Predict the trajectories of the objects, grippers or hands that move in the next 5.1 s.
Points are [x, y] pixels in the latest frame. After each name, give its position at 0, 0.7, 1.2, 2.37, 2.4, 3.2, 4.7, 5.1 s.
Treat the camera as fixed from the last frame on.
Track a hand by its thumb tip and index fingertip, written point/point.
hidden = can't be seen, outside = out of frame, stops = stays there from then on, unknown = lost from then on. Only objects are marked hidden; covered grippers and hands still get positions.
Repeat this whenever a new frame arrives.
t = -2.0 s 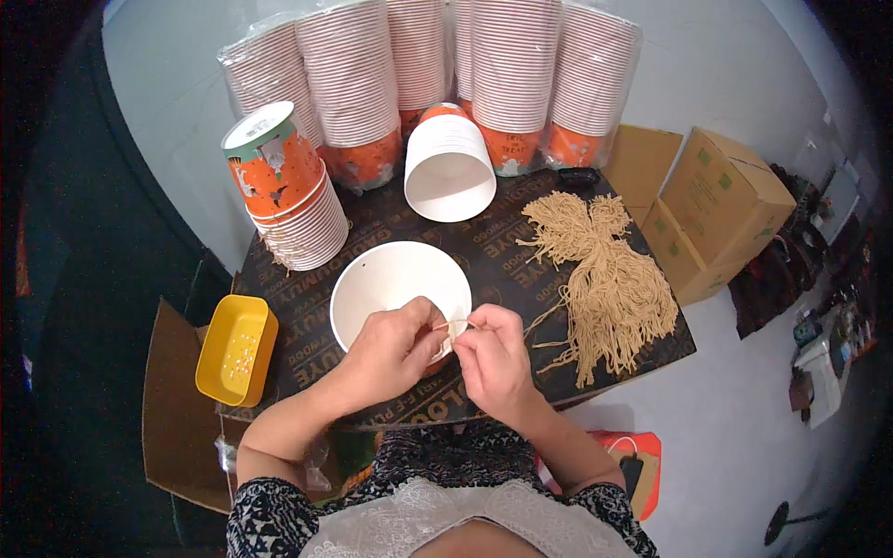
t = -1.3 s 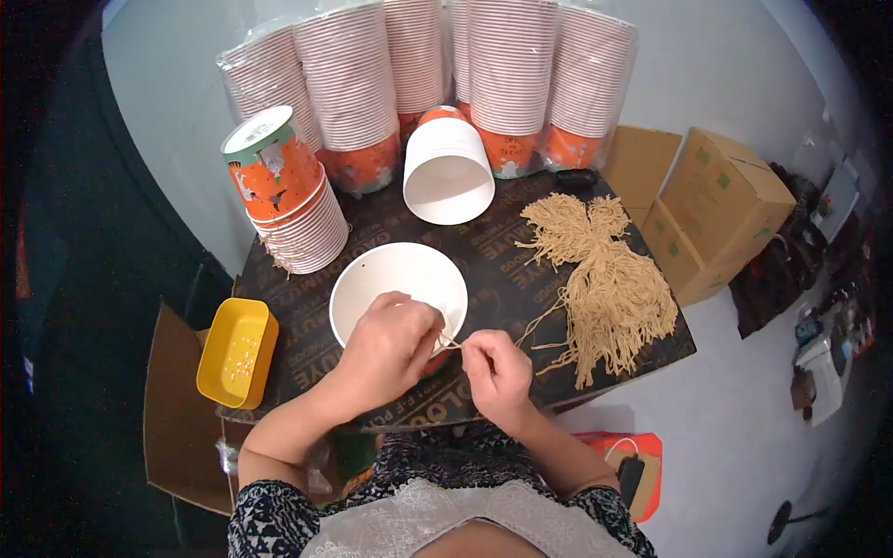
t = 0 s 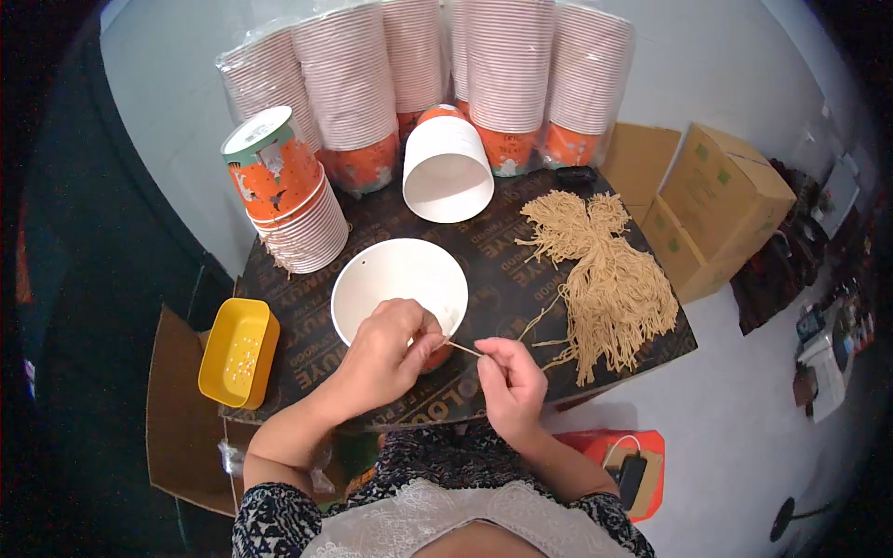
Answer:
orange paper bucket with white interior: [400, 294] [404, 311] [440, 318] [384, 297] [384, 297] [384, 297] [387, 290] [382, 288]
tan twine string: [465, 349] [495, 320] [537, 262] [446, 289] [447, 287] [429, 281] [418, 281] [433, 282]
left hand: [435, 341]/[428, 338] [396, 330]/[402, 327] [379, 360]/[387, 353] [457, 386]/[452, 385] [456, 386]/[451, 384] [387, 361]/[394, 383] [424, 334]/[424, 334] [416, 322]/[408, 331]
right hand: [483, 355]/[477, 344] [518, 321]/[519, 320] [551, 261]/[544, 266] [473, 359]/[458, 341] [468, 364]/[455, 346] [445, 340]/[452, 345] [436, 338]/[442, 341] [450, 340]/[455, 332]

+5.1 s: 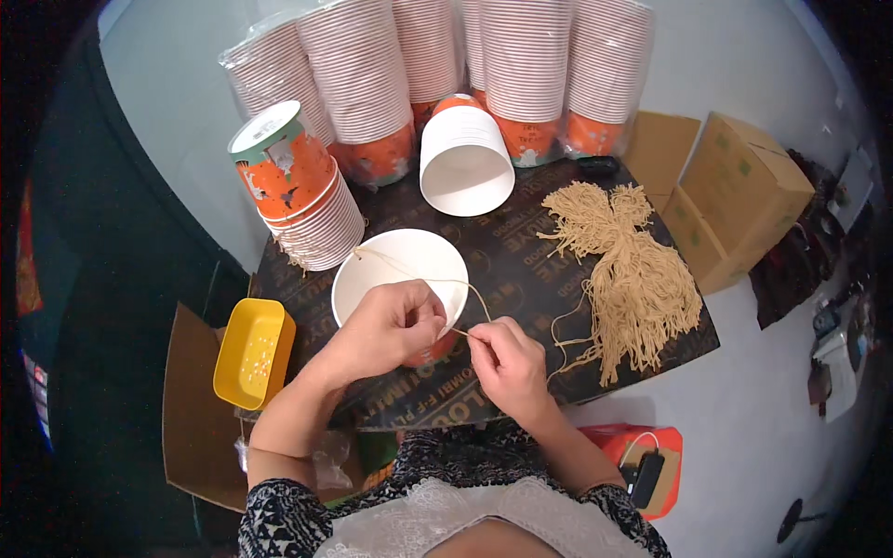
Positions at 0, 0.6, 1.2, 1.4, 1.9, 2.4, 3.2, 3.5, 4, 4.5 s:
orange paper bucket with white interior: [400, 289] [408, 292] [410, 294] [413, 298] [415, 297] [411, 296] [414, 292] [414, 293] [419, 291] [428, 294]
tan twine string: [453, 282] [449, 280] [464, 299] [467, 298] [472, 303] [469, 298] [466, 311] [470, 317] [456, 331] [444, 328]
left hand: [437, 325]/[428, 334] [459, 330]/[462, 327] [466, 323]/[462, 325] [467, 324]/[463, 325] [467, 319]/[462, 318] [468, 324]/[461, 319] [465, 326]/[457, 314] [457, 309]/[443, 315] [449, 305]/[441, 305] [452, 337]/[450, 333]
right hand: [471, 341]/[477, 333] [496, 312]/[481, 294] [486, 317]/[479, 300] [482, 325]/[476, 310] [478, 323]/[483, 316] [484, 315]/[480, 305] [475, 321]/[477, 312] [475, 325]/[483, 321] [477, 346]/[482, 339] [470, 347]/[474, 342]

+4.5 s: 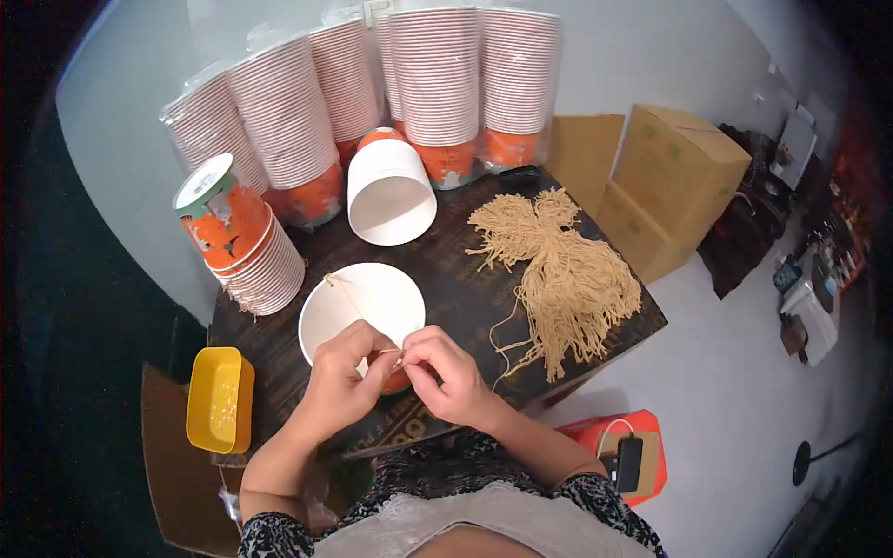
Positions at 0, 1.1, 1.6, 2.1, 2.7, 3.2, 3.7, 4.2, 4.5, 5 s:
orange paper bucket with white interior: [363, 319] [365, 318] [365, 323] [363, 322] [375, 323] [371, 326] [232, 330] [163, 183] [202, 184] [224, 211]
tan twine string: [382, 349] [391, 365] [385, 324] [384, 324] [406, 310] [396, 319] hidden hidden hidden hidden
left hand: [391, 356]/[388, 353] [391, 372]/[388, 369] [394, 365]/[391, 362] [396, 374]/[392, 364] [381, 377]/[380, 377] [317, 346]/[305, 344] [176, 332]/[167, 309] [194, 169]/[192, 158] [255, 197]/[251, 184] [236, 192]/[217, 181]
right hand: [410, 363]/[411, 358] [407, 365]/[408, 358] [411, 366]/[410, 363] [412, 362]/[408, 363] [438, 344]/[441, 347] [404, 384]/[408, 380] [470, 370]/[464, 359] [482, 373]/[475, 373] [480, 376]/[473, 375] [471, 381]/[468, 377]

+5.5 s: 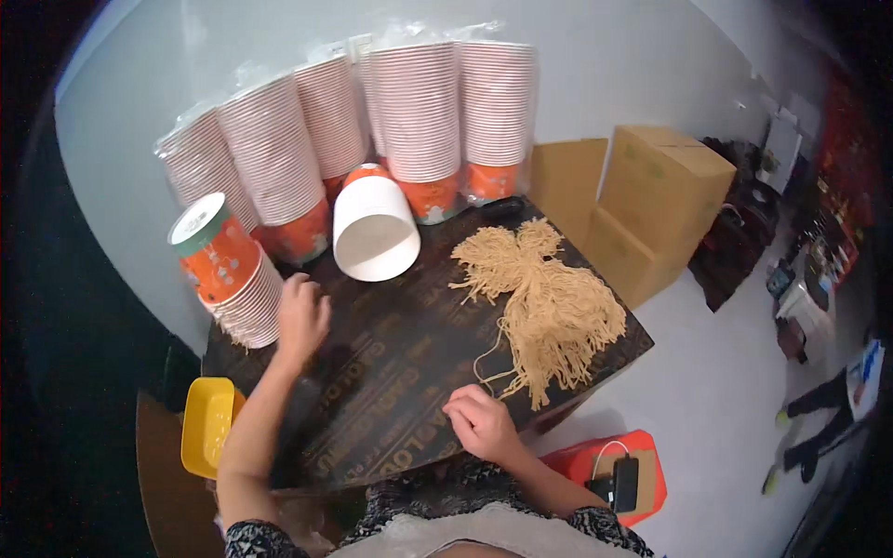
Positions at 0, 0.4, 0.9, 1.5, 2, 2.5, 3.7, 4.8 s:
orange paper bucket with white interior: [377, 241] [377, 241] [383, 241] [382, 247] [378, 284] [348, 302] [342, 377] [351, 386]
left hand: [318, 298]/[311, 285] [351, 254]/[345, 243] [351, 225]/[350, 221] [345, 236]/[347, 224] [331, 290]/[331, 253] [301, 325]/[308, 298] [371, 409]/[356, 385] [380, 429]/[368, 421]
right hand: [450, 414]/[449, 410] [457, 411]/[452, 410] [459, 412]/[454, 410] [459, 411]/[455, 410] [457, 409]/[453, 409] [464, 376]/[453, 370] [401, 411]/[396, 403] [389, 436]/[389, 424]

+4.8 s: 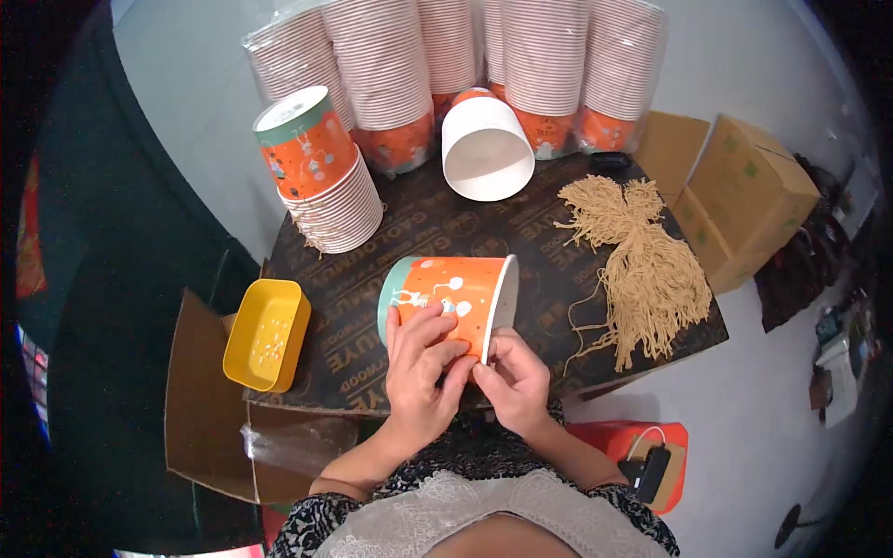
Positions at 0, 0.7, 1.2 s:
orange paper bucket with white interior: [449, 306] [449, 298] [433, 286]
left hand: [466, 359]/[459, 347] [414, 339]/[410, 340] [240, 329]/[240, 332]
right hand: [472, 368]/[477, 355] [486, 353]/[489, 347] [453, 349]/[457, 330]

